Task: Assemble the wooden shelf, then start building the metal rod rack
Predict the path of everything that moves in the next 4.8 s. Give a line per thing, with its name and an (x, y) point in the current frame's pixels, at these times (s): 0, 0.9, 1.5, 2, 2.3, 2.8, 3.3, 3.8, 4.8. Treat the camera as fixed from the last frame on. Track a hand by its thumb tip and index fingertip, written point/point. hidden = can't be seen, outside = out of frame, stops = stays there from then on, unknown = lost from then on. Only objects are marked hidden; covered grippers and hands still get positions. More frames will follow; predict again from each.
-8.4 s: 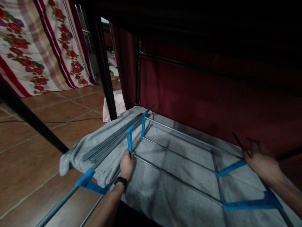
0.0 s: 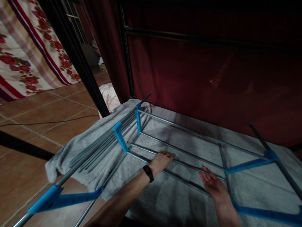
gray metal rod: (172, 160) (171, 159) (171, 159) (171, 159) (170, 158) (171, 158) (167, 156) (168, 154) (169, 154)
right hand: (208, 173)/(209, 170) (206, 170)/(206, 170) (206, 170)/(207, 170) (206, 169)/(207, 171) (205, 169)/(207, 170) (206, 170)/(207, 170) (208, 171)/(210, 171) (223, 173)/(221, 175) (214, 168)/(215, 170)

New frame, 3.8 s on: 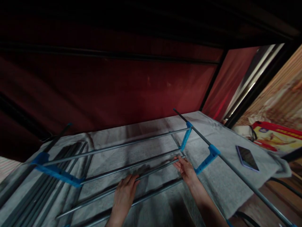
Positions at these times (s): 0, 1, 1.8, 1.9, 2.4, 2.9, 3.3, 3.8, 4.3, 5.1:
gray metal rod: (131, 181) (134, 178) (134, 178) (134, 179) (134, 179) (133, 179) (132, 172) (135, 166) (136, 164) (136, 163)
left hand: (137, 181)/(139, 177) (137, 179)/(139, 175) (138, 178)/(140, 176) (138, 178)/(139, 175) (139, 178)/(140, 176) (139, 178)/(140, 176) (140, 172)/(139, 170) (142, 165)/(141, 162) (142, 163)/(143, 160) (142, 161)/(143, 158)
right hand: (179, 158)/(180, 159) (174, 158)/(176, 158) (173, 158)/(174, 159) (173, 158)/(175, 158) (173, 158)/(174, 159) (173, 159)/(175, 159) (177, 152)/(178, 151) (178, 146)/(178, 145) (178, 146)/(178, 145) (178, 143)/(180, 142)

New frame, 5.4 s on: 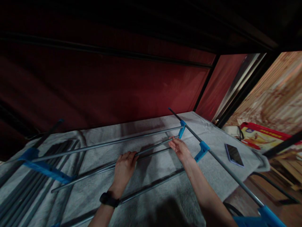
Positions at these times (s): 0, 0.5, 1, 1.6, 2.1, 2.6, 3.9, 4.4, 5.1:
gray metal rod: (131, 158) (130, 154) (130, 152) (130, 152) (129, 151) (126, 151) (127, 168) (130, 174) (132, 175)
left hand: (137, 156)/(137, 154) (137, 153)/(137, 151) (137, 152)/(137, 150) (137, 153)/(138, 149) (137, 152)/(138, 148) (138, 151)/(138, 149) (135, 170)/(137, 167) (136, 177)/(139, 173) (134, 178)/(138, 175)
right hand: (173, 139)/(174, 138) (174, 138)/(175, 138) (181, 141)/(182, 140) (179, 142)/(181, 134) (179, 142)/(181, 133) (179, 142)/(182, 134) (177, 148)/(184, 140) (169, 168)/(166, 160) (167, 166)/(163, 165)

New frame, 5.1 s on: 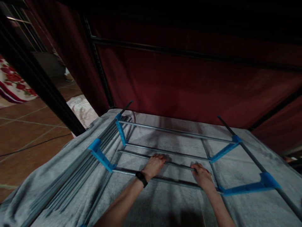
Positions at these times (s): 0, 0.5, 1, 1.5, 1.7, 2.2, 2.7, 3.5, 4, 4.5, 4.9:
gray metal rod: (161, 161) (163, 161) (163, 161) (162, 162) (161, 161) (155, 157) (159, 153) (160, 150) (160, 149) stops
left hand: (164, 164)/(167, 164) (162, 162)/(167, 160) (164, 163)/(167, 162) (163, 164)/(167, 162) (160, 163)/(165, 163) (157, 160)/(162, 159) (163, 154)/(166, 152) (165, 152)/(169, 150) (165, 151)/(170, 149) stops
right hand: (195, 172)/(191, 169) (195, 172)/(191, 168) (194, 171)/(190, 168) (194, 171)/(190, 168) (194, 171)/(190, 168) (199, 170)/(197, 161) (213, 165)/(219, 159) (212, 162)/(218, 155) (213, 162)/(217, 154) unknown

